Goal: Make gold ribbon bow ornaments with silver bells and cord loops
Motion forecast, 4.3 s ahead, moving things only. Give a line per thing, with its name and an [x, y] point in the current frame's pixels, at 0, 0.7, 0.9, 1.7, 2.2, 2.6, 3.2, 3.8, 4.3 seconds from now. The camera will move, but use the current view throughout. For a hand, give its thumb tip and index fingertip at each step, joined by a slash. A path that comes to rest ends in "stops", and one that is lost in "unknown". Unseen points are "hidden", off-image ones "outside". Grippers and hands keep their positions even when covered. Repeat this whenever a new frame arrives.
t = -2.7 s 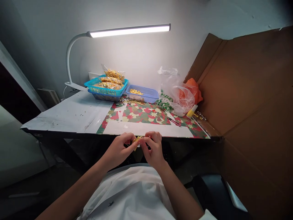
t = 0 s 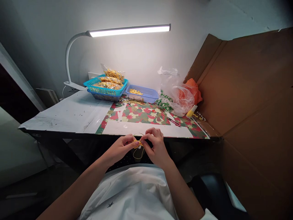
left hand: [141, 141]/[135, 148] [140, 141]/[133, 149] [140, 142]/[133, 150] [140, 142]/[131, 149] [139, 141]/[132, 149] [139, 140]/[133, 149] [138, 144]/[135, 151] [137, 147]/[134, 156] [138, 146]/[134, 155]
right hand: [142, 140]/[140, 142] [141, 143]/[139, 144] [141, 142]/[138, 144] [166, 129]/[164, 132] [217, 122]/[218, 124] [253, 125]/[255, 128] [144, 155]/[147, 149] [139, 153]/[139, 156] [141, 150]/[138, 151]

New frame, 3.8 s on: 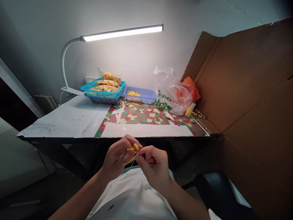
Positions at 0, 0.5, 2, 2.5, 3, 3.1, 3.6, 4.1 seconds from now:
left hand: [135, 149]/[132, 158] [135, 148]/[132, 157] [132, 148]/[131, 156] [135, 148]/[137, 153] [134, 146]/[138, 149] stops
right hand: [136, 155]/[137, 158] [138, 151]/[136, 153] [136, 153]/[133, 151] [137, 150]/[138, 150] [138, 146]/[137, 149] [138, 145]/[136, 148] [138, 147]/[138, 145] [139, 144]/[137, 147]

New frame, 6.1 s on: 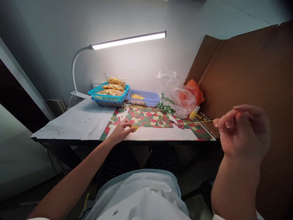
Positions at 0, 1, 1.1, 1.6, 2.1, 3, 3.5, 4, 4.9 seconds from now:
gold ribbon bow with silver bell and cord: [135, 127] [148, 148] [148, 149] [149, 152] [149, 153] [145, 149] [143, 151] [145, 148] [146, 145]
left hand: [136, 127]/[133, 132] [148, 148]/[142, 144] [149, 148]/[144, 146] [146, 151]/[143, 155] [149, 152]/[143, 153] [142, 150]/[146, 148] [141, 151]/[148, 149] [143, 148]/[145, 148] [145, 146]/[143, 144]
right hand: [240, 112]/[237, 111] [199, 129]/[202, 126] [172, 143]/[173, 137] [154, 152]/[152, 155] [154, 155]/[153, 157] [272, 139]/[276, 138] unknown

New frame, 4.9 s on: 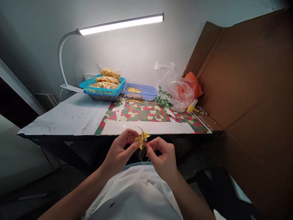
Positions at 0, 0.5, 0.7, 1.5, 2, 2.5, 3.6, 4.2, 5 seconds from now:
gold ribbon bow with silver bell and cord: [143, 139] [143, 141] [143, 140] [143, 140] [143, 142] [144, 143] stops
left hand: [141, 140]/[139, 139] [141, 142]/[140, 141] [141, 143]/[140, 143] [140, 139]/[138, 141] [142, 142]/[140, 144] [142, 143]/[141, 146] [143, 145]/[143, 148] stops
right hand: [147, 146]/[147, 151] [151, 148]/[149, 150] [148, 150]/[146, 151] [147, 152]/[145, 154] [148, 149]/[147, 155] [152, 150]/[148, 155] [152, 152]/[152, 159] [152, 152]/[154, 159] [148, 151]/[147, 156]

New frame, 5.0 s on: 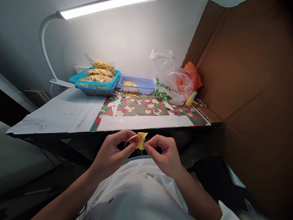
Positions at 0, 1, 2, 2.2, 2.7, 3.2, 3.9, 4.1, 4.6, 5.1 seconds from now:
left hand: [140, 141]/[139, 144] [136, 144]/[137, 147] [140, 138]/[136, 146] [140, 139]/[136, 145] [140, 140]/[137, 146] [137, 148]/[138, 150] [134, 145]/[133, 151] [133, 143]/[132, 151] [135, 145]/[134, 152] [138, 145]/[136, 149]
right hand: [146, 146]/[145, 151] [144, 146]/[142, 151] [141, 146]/[138, 151] [141, 146]/[138, 150] [141, 146]/[139, 150] [142, 148]/[140, 152] [143, 150]/[141, 154] [143, 150]/[141, 154] stops

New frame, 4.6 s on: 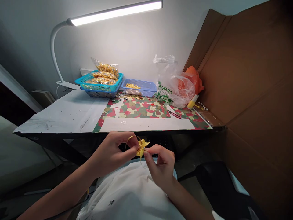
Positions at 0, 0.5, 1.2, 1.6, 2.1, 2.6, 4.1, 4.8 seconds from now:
gold ribbon bow with silver bell and cord: [142, 147] [144, 145] [137, 114] [138, 101] [141, 102] [140, 104] [136, 104] [131, 103]
left hand: [138, 146]/[137, 154] [140, 146]/[138, 151] [138, 117]/[136, 118] [135, 102]/[135, 104] [138, 103]/[138, 104] [135, 105]/[138, 103] [138, 103]/[138, 106] [135, 104]/[135, 105]
right hand: [146, 153]/[144, 156] [147, 150]/[145, 155] [167, 110]/[166, 114] [151, 98]/[151, 99] [143, 104]/[143, 105] [144, 105]/[144, 106] [144, 104]/[143, 104] [145, 103]/[144, 103]

